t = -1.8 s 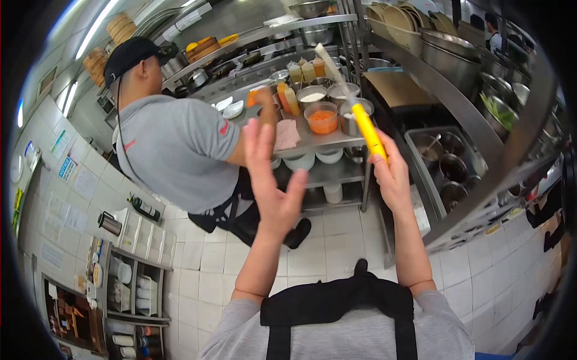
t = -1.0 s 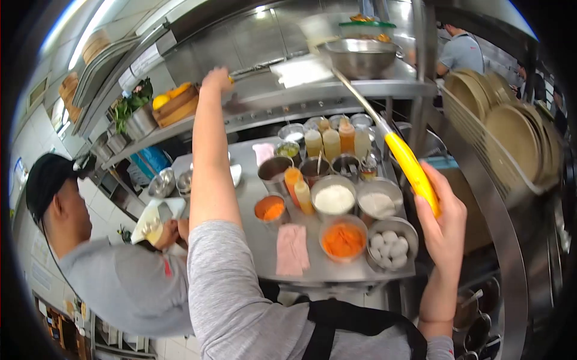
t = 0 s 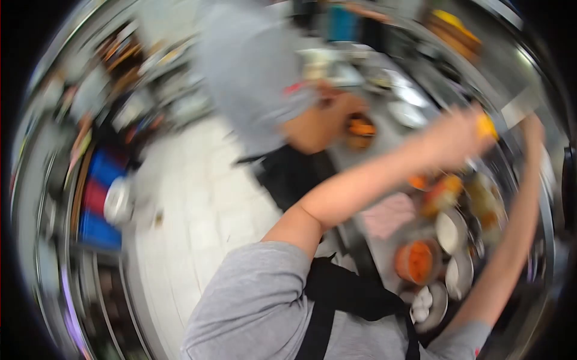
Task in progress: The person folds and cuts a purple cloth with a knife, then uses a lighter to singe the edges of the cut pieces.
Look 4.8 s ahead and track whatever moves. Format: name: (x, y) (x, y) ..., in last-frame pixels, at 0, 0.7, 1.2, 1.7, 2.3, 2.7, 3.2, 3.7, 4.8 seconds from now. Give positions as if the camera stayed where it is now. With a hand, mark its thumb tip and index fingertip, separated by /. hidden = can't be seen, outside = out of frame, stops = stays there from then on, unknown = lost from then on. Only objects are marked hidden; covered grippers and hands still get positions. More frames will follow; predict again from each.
yellow long-nosed lighter: (489, 126) (126, 290) (86, 302) (77, 299) (80, 305) (84, 307) (85, 308) (85, 307) (81, 300)
left hand: (485, 140)/(472, 129) (122, 293)/(119, 287) (94, 336)/(95, 333) (77, 320)/(80, 318) (77, 312)/(78, 313) stops
right hand: (520, 110)/(525, 111) (137, 305)/(129, 288) (90, 308)/(87, 302) (81, 303)/(79, 300) (82, 309)/(82, 306) (86, 312)/(86, 308) (87, 313)/(87, 310) (86, 311)/(87, 308) (84, 306)/(84, 304)

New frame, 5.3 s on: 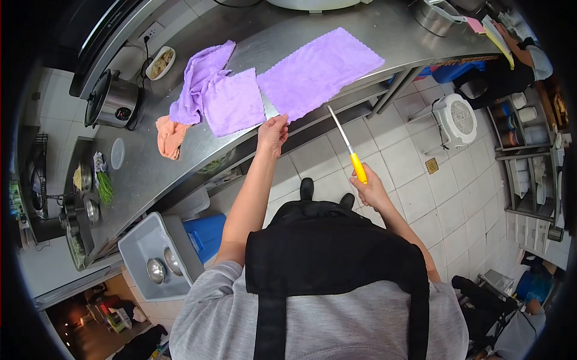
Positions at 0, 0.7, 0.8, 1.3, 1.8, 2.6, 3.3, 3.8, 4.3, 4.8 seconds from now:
yellow long-nosed lighter: (355, 160) (357, 158) (362, 153) (368, 149) (366, 150) (377, 139) (380, 140) (391, 135) (367, 154) (348, 165)
left hand: (286, 115)/(283, 118) (284, 115)/(281, 118) (284, 115)/(281, 119) (280, 118)/(277, 120) (277, 119)/(274, 122) (274, 118)/(271, 124) (265, 123)/(262, 127) stops
right hand: (349, 180)/(353, 177) (354, 175)/(358, 173) (356, 173)/(360, 171) (361, 168)/(365, 165) (361, 167)/(365, 165) (370, 154)/(373, 152) (374, 155)/(377, 153) (382, 150)/(384, 148) (360, 171)/(363, 168) (347, 183)/(351, 179)

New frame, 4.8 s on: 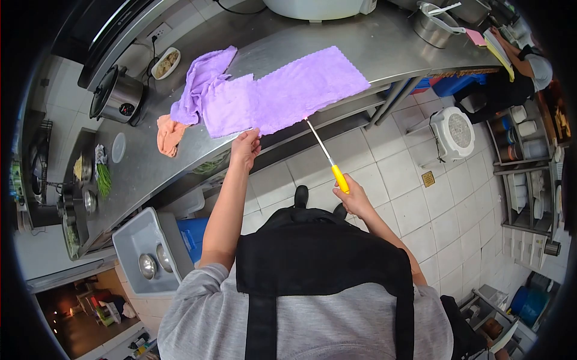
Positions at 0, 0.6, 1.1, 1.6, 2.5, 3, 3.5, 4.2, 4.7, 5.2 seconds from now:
yellow long-nosed lighter: (336, 171) (333, 175) (326, 176) (316, 185) (314, 182) (315, 180) (398, 161) (413, 134) (418, 32) (466, 8)
long purple cloth piece: (307, 88) (306, 89) (305, 89) (304, 89) (304, 89) (305, 88) (323, 69) (317, 47) (355, 51) (415, 52)
left hand: (257, 128)/(254, 132) (258, 128)/(255, 131) (258, 128)/(256, 132) (260, 129)/(256, 133) (260, 129)/(256, 133) (260, 129)/(256, 132) (280, 47)/(282, 48) (366, 64)/(364, 62) (369, 33)/(367, 39) (399, 53)/(399, 56)
right hand: (334, 189)/(338, 185) (329, 192)/(332, 188) (322, 197)/(326, 193) (317, 205)/(320, 199) (313, 200)/(317, 196) (314, 199)/(317, 192) (384, 172)/(386, 165) (397, 139)/(403, 133) (391, 44)/(406, 30) (452, 24)/(455, 9)

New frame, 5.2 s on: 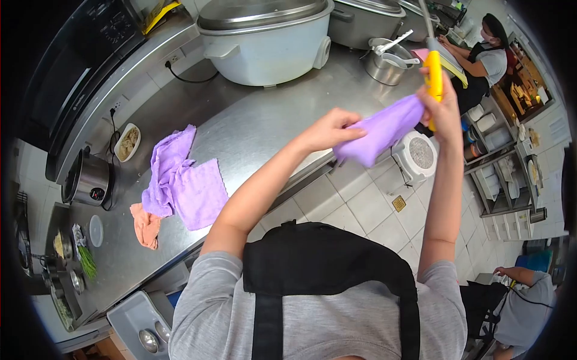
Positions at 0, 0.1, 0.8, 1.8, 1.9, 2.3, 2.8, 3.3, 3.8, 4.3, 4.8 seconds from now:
yellow long-nosed lighter: (435, 67) (452, 69) (464, 75) (350, 172) (357, 183) (348, 200) (339, 207) (312, 247) stops
long purple cloth piece: (379, 130) (385, 135) (375, 140) (280, 144) (287, 145) (263, 157) (264, 152) (260, 173) stops
left hand: (362, 133)/(362, 133) (351, 141)/(351, 143) (346, 150)/(345, 139) (280, 89)/(281, 77) (288, 131)/(288, 118) (263, 193)/(255, 179) (278, 176)/(276, 168) (253, 214)/(257, 207) stops
right hand: (418, 91)/(422, 70) (435, 89)/(440, 70) (446, 93)/(449, 74) (338, 187)/(343, 176) (348, 196)/(350, 186) (348, 218)/(345, 209) (335, 225)/(334, 218) (310, 265)/(311, 258) (304, 266)/(308, 263) stops

